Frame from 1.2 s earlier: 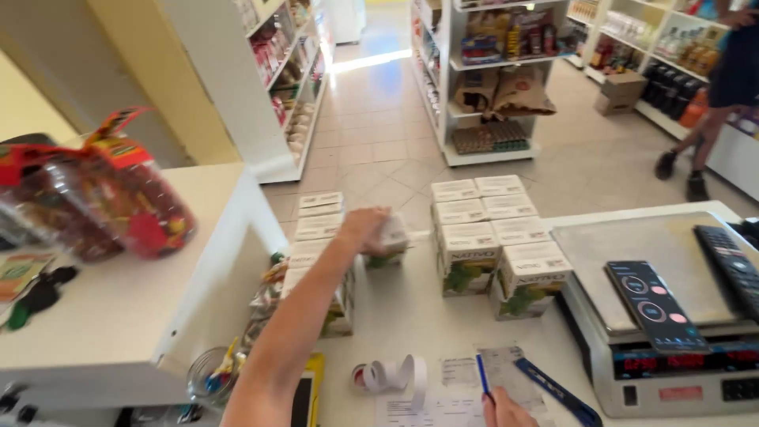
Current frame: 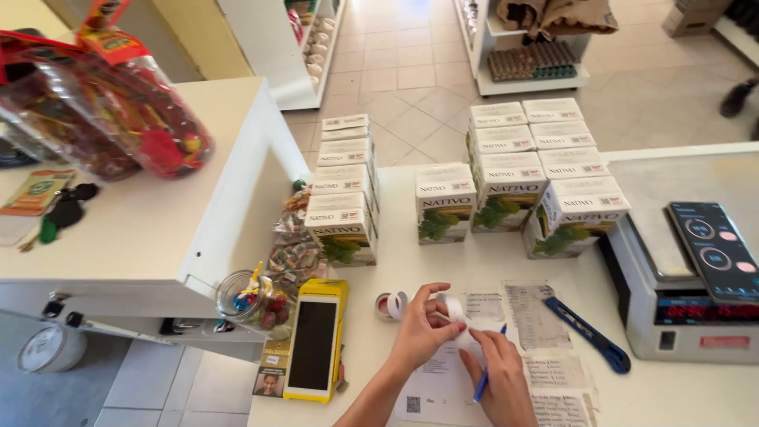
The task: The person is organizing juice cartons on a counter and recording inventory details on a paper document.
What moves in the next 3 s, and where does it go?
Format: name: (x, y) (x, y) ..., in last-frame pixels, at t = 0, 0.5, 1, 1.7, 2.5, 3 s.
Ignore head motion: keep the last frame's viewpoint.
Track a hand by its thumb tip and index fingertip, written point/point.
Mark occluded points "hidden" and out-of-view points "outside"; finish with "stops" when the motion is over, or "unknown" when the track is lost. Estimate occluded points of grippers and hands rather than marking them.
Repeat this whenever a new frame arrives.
roll of white labels with loose strip: (436, 311) (458, 307) (461, 321) (428, 311) (421, 313) (422, 312)
blue pen: (489, 366) (519, 397) (536, 422) (529, 383) (513, 372) (513, 374)
left hand: (466, 323)/(452, 290) (485, 325)/(478, 291) (480, 328)/(479, 312) (481, 341)/(480, 329) stops
right hand: (465, 353)/(470, 329) (500, 369)/(497, 393) (512, 394)/(517, 409) (501, 359)/(502, 352) (484, 354)/(491, 364) (483, 355)/(487, 361)

